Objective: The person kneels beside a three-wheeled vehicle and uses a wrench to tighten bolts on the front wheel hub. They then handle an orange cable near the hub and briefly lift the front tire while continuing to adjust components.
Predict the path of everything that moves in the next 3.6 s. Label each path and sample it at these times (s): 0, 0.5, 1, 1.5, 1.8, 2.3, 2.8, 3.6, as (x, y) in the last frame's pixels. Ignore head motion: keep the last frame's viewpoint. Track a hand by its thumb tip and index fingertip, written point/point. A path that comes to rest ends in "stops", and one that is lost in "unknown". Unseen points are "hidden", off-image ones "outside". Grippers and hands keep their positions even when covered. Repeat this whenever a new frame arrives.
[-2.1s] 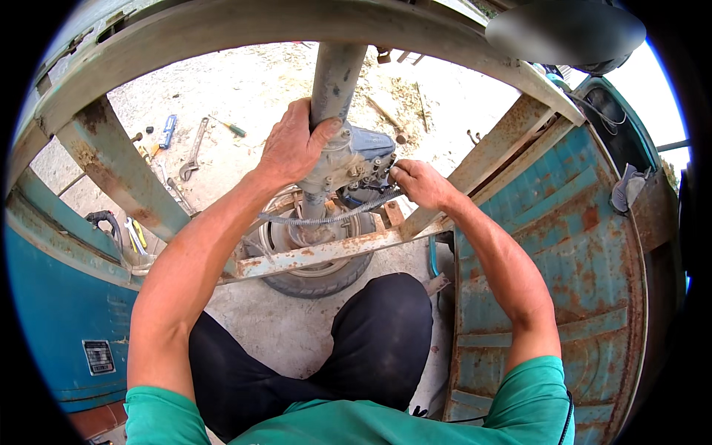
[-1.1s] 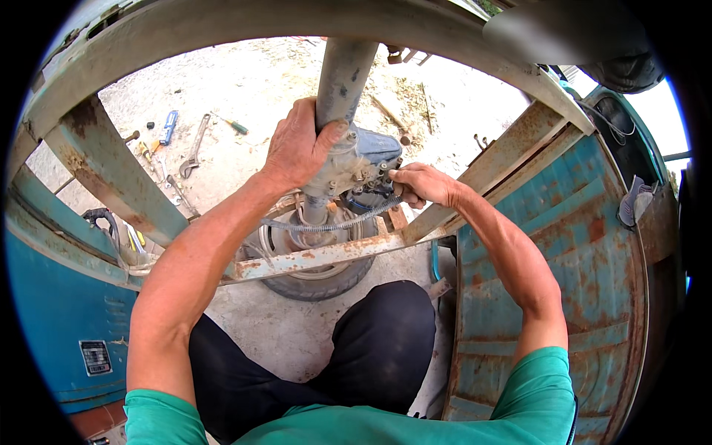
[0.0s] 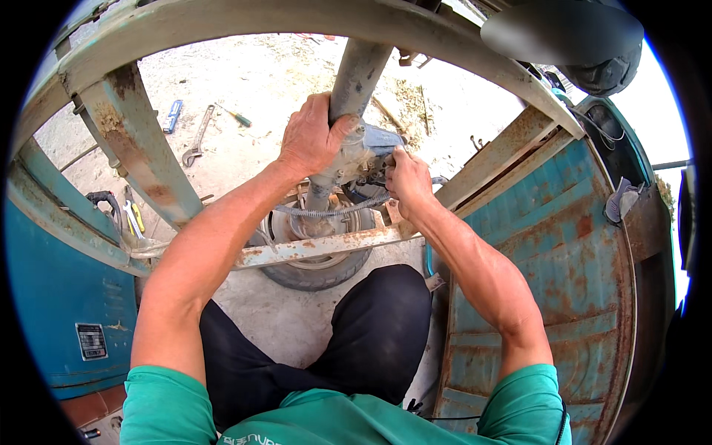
small silver wrench: (435, 181) (401, 176) (399, 176) (396, 177) (398, 178) (396, 178) (393, 178) (400, 176)
right hand: (392, 153)/(386, 169) (400, 165)/(405, 182) (397, 169)/(402, 188) (394, 171)/(403, 181) (394, 167)/(401, 184) (386, 168)/(383, 169) (401, 157)/(394, 173) (400, 167)/(399, 184)

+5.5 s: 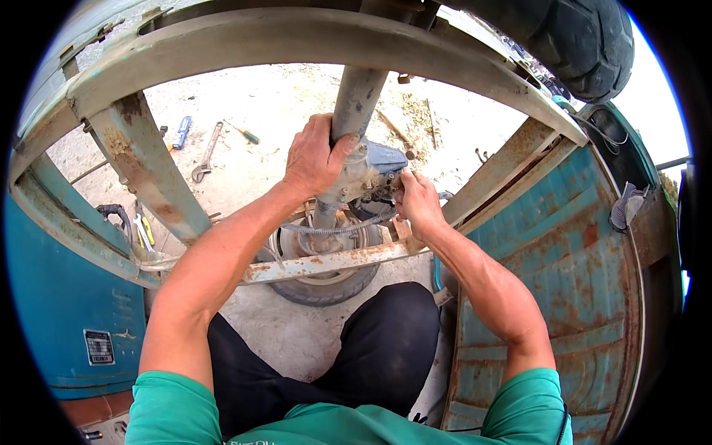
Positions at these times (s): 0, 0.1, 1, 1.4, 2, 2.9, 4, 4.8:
right hand: (403, 174)/(395, 188) (408, 181)/(407, 193) (405, 187)/(411, 193) (401, 189)/(407, 195) (401, 185)/(401, 202) (403, 167)/(397, 184) (400, 185)/(400, 201) (406, 175)/(400, 187)

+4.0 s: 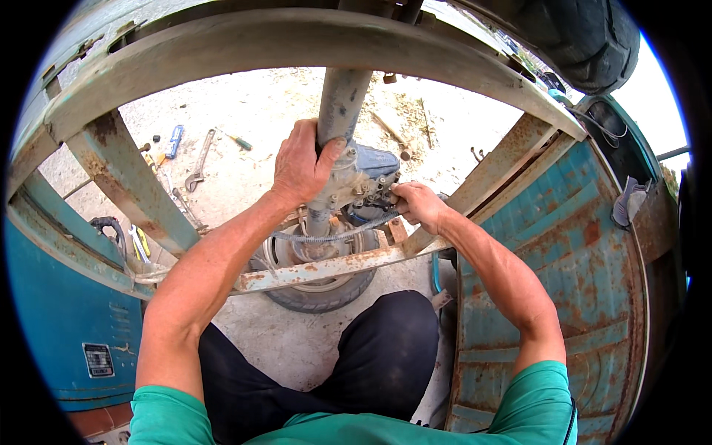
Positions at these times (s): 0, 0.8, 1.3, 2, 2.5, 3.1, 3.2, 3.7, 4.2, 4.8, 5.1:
right hand: (393, 187)/(393, 204) (398, 177)/(392, 190) (395, 185)/(396, 204) (391, 186)/(393, 205) (391, 185)/(389, 194) (404, 184)/(402, 198) (404, 188)/(404, 202) (397, 185)/(394, 204) (395, 185)/(398, 203) stops

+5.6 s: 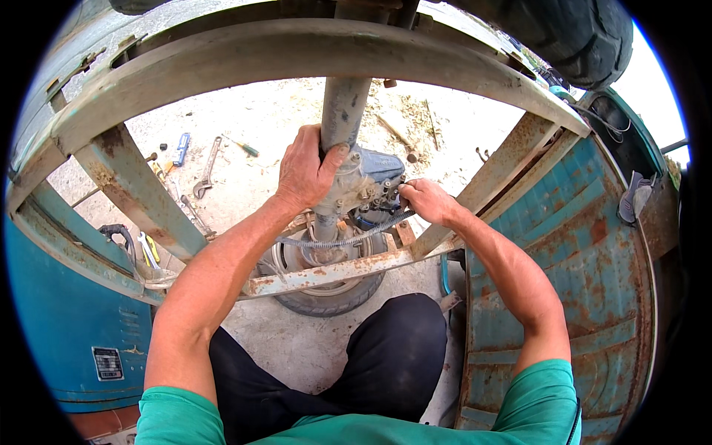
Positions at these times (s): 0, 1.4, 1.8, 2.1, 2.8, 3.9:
wheel with black treaded tire and gray hubcap: (558, 33) (558, 33) (373, 8) (384, 6) outside outside
right hand: (401, 188)/(409, 204) (393, 189)/(395, 200) (400, 191)/(400, 204) stops

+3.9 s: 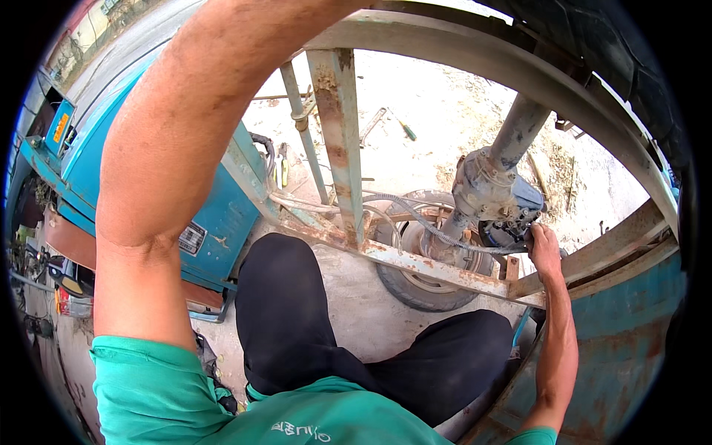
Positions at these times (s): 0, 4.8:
right hand: (534, 222)/(528, 240) (507, 307)/(502, 316)

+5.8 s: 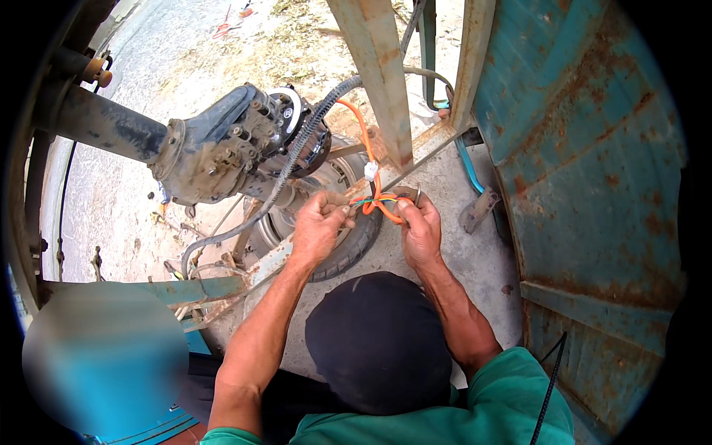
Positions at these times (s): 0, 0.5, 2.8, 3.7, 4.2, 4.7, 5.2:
wheel with black treaded tire and gray hubcap: hidden hidden hidden (32, 114) (71, 69) (26, 127) hidden
orange cable with white connector: (375, 195) (378, 190) (381, 189) (386, 184) (386, 178) (388, 181) (404, 162)
left hand: (345, 209)/(345, 205) (358, 223)/(353, 206) unknown
right hand: (403, 201)/(394, 191) (403, 206)/(399, 196) (411, 193)/(407, 187) (406, 192)/(403, 187) (409, 188)/(405, 183) (415, 179)/(411, 178) (425, 164)/(424, 167)

